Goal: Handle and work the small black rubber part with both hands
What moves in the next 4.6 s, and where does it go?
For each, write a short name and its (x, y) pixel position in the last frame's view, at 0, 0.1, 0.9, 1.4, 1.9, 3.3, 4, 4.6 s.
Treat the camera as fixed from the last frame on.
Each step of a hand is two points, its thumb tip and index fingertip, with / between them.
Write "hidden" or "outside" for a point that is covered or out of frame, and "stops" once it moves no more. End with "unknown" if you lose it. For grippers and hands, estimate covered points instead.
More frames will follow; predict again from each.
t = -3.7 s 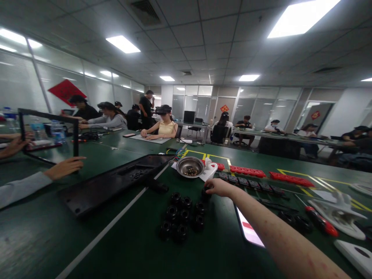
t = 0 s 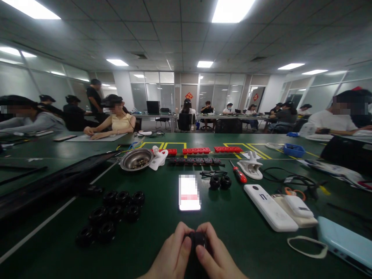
small black rubber wheel: (198, 243) (197, 243) (191, 240) (192, 241) (192, 239) stops
left hand: (192, 236)/(195, 243) (189, 229)/(193, 242) (182, 219)/(186, 235) (186, 221)/(193, 231) (191, 229)/(194, 235) (190, 227)/(191, 229) (190, 224)/(191, 227) (190, 224)/(189, 223)
right hand: (197, 243)/(196, 240) (194, 254)/(193, 239) (195, 259)/(188, 230) (194, 255)/(188, 230) (193, 274)/(196, 213) (193, 249)/(194, 231) (193, 251)/(192, 224) (192, 257)/(192, 215)

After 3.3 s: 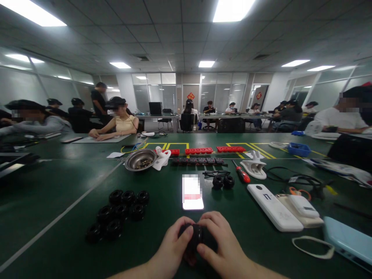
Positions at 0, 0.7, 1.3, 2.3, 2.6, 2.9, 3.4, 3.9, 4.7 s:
left hand: (193, 226)/(194, 228) (194, 222)/(194, 225) (193, 223)/(192, 222) (196, 225)/(197, 229) (194, 222)/(194, 225) (197, 228)/(198, 224) (195, 224)/(194, 222) (191, 218)/(193, 224) (193, 220)/(194, 225)
right hand: (196, 247)/(197, 229) (197, 249)/(195, 222) (196, 255)/(196, 214) (197, 254)/(195, 230) (201, 252)/(196, 219) (199, 243)/(196, 226) (200, 243)/(200, 226) (200, 252)/(192, 222) (202, 246)/(196, 219)

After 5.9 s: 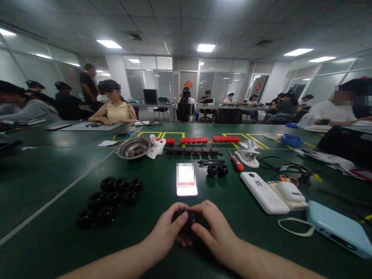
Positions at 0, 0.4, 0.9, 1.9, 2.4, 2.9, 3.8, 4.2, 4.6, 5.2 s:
small black rubber wheel: (189, 222) (186, 217) (184, 218) (185, 221) (185, 219) (184, 220) (185, 218) stops
left hand: (189, 210)/(188, 211) (187, 206)/(186, 208) (183, 202)/(185, 208) (187, 209)/(187, 212) (184, 205)/(185, 211) (184, 203)/(186, 210) (184, 203)/(185, 208) (186, 203)/(187, 209) (184, 203)/(186, 208) (183, 202)/(185, 207)
right hand: (192, 225)/(189, 214) (194, 223)/(192, 201) (191, 228)/(185, 206) (191, 228)/(189, 209) (191, 232)/(186, 205) (192, 229)/(185, 209) (192, 229)/(190, 201) (189, 224)/(188, 211) (191, 230)/(189, 201) (191, 228)/(184, 202)

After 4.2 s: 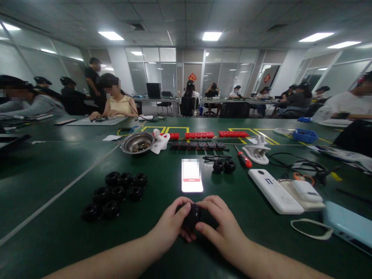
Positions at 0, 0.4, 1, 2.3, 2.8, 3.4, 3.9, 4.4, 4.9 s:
right hand: (196, 223)/(194, 209) (198, 230)/(195, 199) (198, 227)/(191, 200) (195, 237)/(191, 210) (198, 222)/(198, 216) (199, 225)/(197, 206) (199, 232)/(191, 206) (199, 227)/(191, 206) (197, 225)/(196, 210)

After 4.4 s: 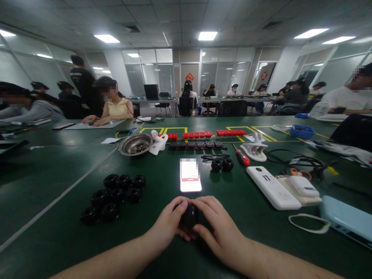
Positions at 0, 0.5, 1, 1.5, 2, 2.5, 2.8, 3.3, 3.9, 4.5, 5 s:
left hand: (188, 200)/(190, 205) (191, 206)/(189, 203) (189, 202)/(190, 204) (190, 201)/(190, 203) (192, 208)/(191, 205) (189, 203)/(190, 202) (191, 206)/(190, 202) (190, 202)/(190, 208) (190, 201)/(191, 210) stops
right hand: (197, 226)/(189, 205) (194, 224)/(193, 209) (196, 230)/(192, 199) (196, 226)/(189, 201) (194, 228)/(194, 209) (194, 231)/(190, 203) (193, 229)/(193, 212) (194, 233)/(190, 206) (196, 233)/(189, 206) (196, 230)/(188, 205) (196, 229)/(190, 206)

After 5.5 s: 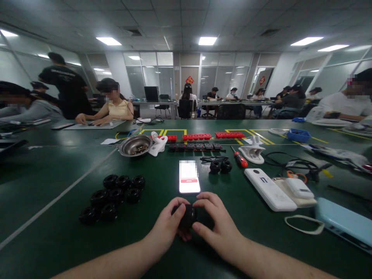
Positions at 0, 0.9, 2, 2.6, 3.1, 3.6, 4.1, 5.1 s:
right hand: (194, 225)/(193, 208) (195, 224)/(190, 203) (190, 235)/(191, 203) (194, 228)/(189, 203) (193, 231)/(189, 209) (193, 226)/(192, 208) (194, 231)/(191, 201) (192, 233)/(187, 206)

